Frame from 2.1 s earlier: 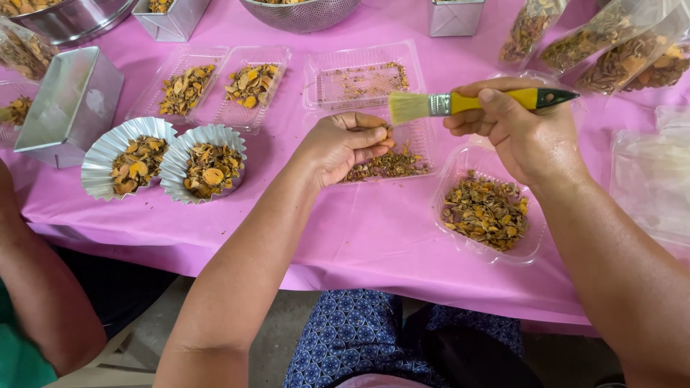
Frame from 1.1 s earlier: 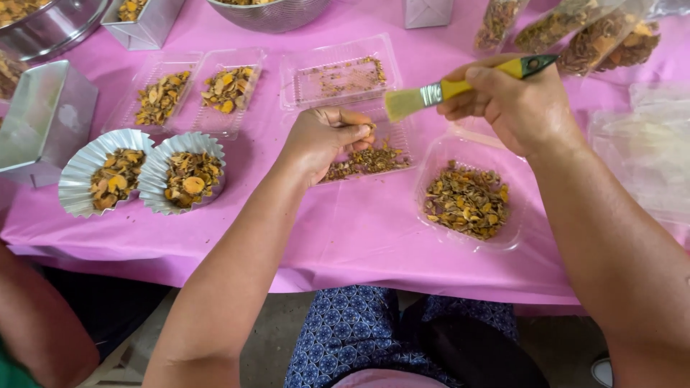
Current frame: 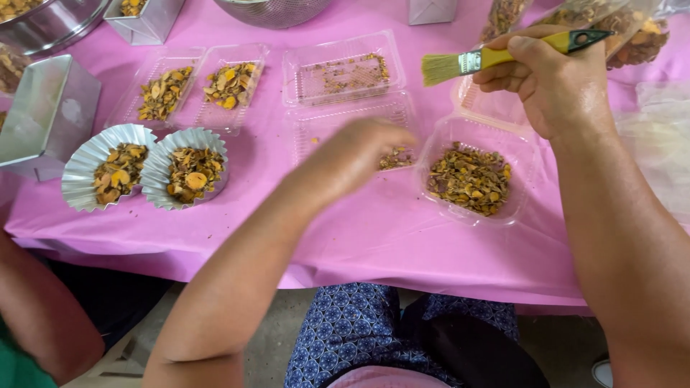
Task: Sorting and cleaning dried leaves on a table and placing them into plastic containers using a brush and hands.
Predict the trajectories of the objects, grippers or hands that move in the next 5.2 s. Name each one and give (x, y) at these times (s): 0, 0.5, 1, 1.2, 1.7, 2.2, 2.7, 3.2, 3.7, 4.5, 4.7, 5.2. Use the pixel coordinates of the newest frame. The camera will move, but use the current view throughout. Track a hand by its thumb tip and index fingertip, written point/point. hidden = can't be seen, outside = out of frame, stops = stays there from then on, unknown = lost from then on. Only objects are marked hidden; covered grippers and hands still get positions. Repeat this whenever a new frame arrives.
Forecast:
yellow-handled paintbrush: (505, 55) (504, 55) (372, 139) (329, 124) (318, 127) (320, 133) (332, 139) (336, 133) (308, 128) (307, 129) (310, 127) (312, 126)
pinch of dried leaf bits: hidden hidden hidden hidden hidden hidden (417, 133) (460, 146) hidden hidden hidden hidden
left hand: (402, 147)/(425, 146) (331, 158)/(353, 153) (341, 133)/(370, 138) (331, 133)/(343, 125) (320, 143)/(326, 125) (318, 153)/(326, 136) (331, 154)/(337, 137) (336, 148)/(340, 130) (309, 143)/(313, 126) (308, 142)/(311, 125) stops
right hand: (510, 44)/(497, 50) (505, 42)/(498, 51) (370, 139)/(370, 138) (360, 167)/(333, 140) (383, 151)/(357, 137) (389, 163)/(379, 167) (422, 141)/(412, 124) (478, 145)/(466, 140) (394, 164)/(376, 158) (369, 164)/(357, 173) (385, 159)/(361, 164) (353, 210)/(356, 212)

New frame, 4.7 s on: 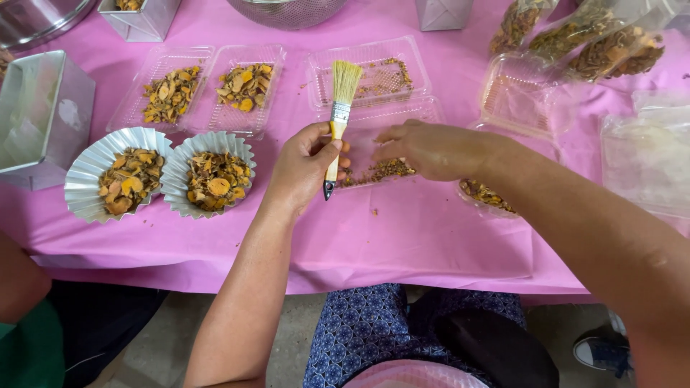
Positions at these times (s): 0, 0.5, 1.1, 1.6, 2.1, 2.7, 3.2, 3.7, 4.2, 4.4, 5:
yellow-handled paintbrush: (337, 129) (340, 128) (347, 130) (349, 131) (423, 116) (524, 93) (441, 115) (439, 117) (441, 121) (439, 120) (485, 86)
clear plastic clamshell with leaf crumbs: (373, 109) (373, 109) (373, 109) (373, 109) (373, 109) (373, 109) (371, 117) stops
left hand: (340, 144)/(338, 127) (342, 142)/(342, 125) (347, 144)/(346, 127) (352, 145)/(352, 127) (395, 144)/(417, 115) (437, 166)/(423, 167) (414, 183)/(427, 179) (435, 183)/(430, 182) (420, 189)/(418, 189) (411, 184)/(415, 188) (397, 151)/(409, 146)
right hand: (410, 161)/(384, 166) (379, 211)/(382, 214) (414, 164)/(387, 167) (418, 147)/(391, 134) (432, 140)/(394, 121) (508, 100)/(501, 85) (448, 130)/(432, 125) (444, 134)/(433, 129) (442, 134)/(434, 132) (442, 132)/(435, 130) (464, 99)/(465, 93)

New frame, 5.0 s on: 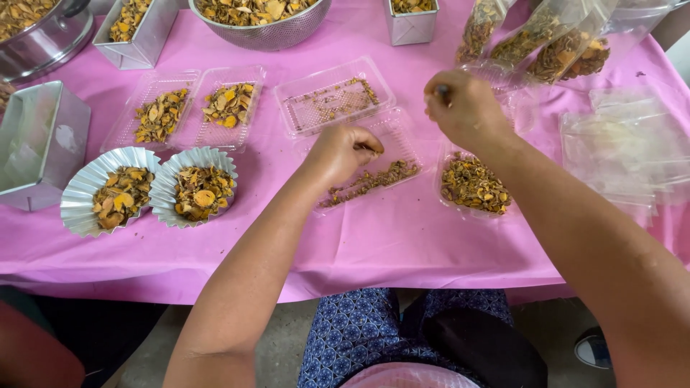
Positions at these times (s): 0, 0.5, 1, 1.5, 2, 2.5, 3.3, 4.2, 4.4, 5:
yellow-handled paintbrush: (445, 93) (457, 137) (468, 130) (609, 109) outside (685, 132) (397, 175) (377, 149) stops
small dried yellow-brown leaf piece: (361, 145) (359, 124) (360, 130) (413, 138) hidden hidden hidden hidden hidden hidden
left hand: (371, 157)/(381, 152) (357, 128)/(356, 120) (359, 132)/(357, 126) (415, 146)/(416, 137) (502, 171)/(496, 177) (483, 184)/(475, 184) (315, 213)/(319, 207) (304, 196)/(307, 180) (320, 202)/(325, 187) (320, 202)/(327, 190)
right hand: (428, 105)/(428, 100) (445, 114)/(431, 120) (442, 112)/(430, 116) (569, 87)/(566, 94) (651, 103)/(634, 118) (628, 108)/(610, 115) (404, 180)/(392, 184) (401, 166)/(387, 167) (397, 162)/(388, 164) (383, 159)/(382, 160)

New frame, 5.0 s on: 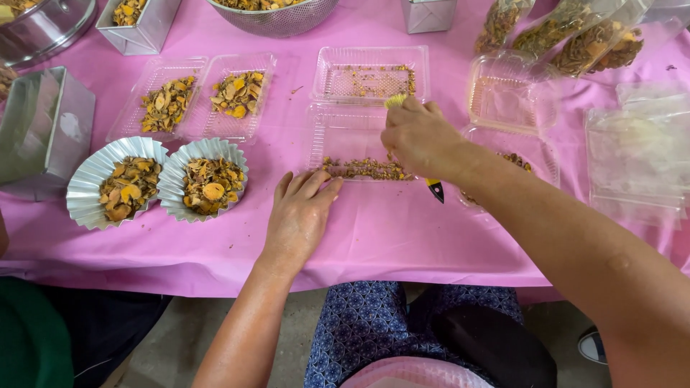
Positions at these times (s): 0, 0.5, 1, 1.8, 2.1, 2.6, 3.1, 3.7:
yellow-handled paintbrush: (418, 150) (418, 150) (418, 150) (418, 150) (418, 150) (418, 150) (477, 160) (488, 150)
pinch of dried leaf crumbs: hidden hidden hidden (401, 161) (484, 146) (500, 155) hidden hidden
left hand: (333, 194)/(340, 182) (333, 196)/(341, 183) (334, 195)/(341, 182) (338, 197)/(341, 182) (336, 198)/(341, 183) (322, 198)/(340, 181) (321, 186)/(331, 181) (309, 193)/(325, 178)
right hand: (396, 150)/(396, 151) (395, 169)/(375, 176) (409, 170)/(386, 179) (405, 169)/(399, 167) (479, 159)/(473, 158) (503, 156)/(500, 165) (435, 215)/(434, 208) (436, 180)/(429, 174)

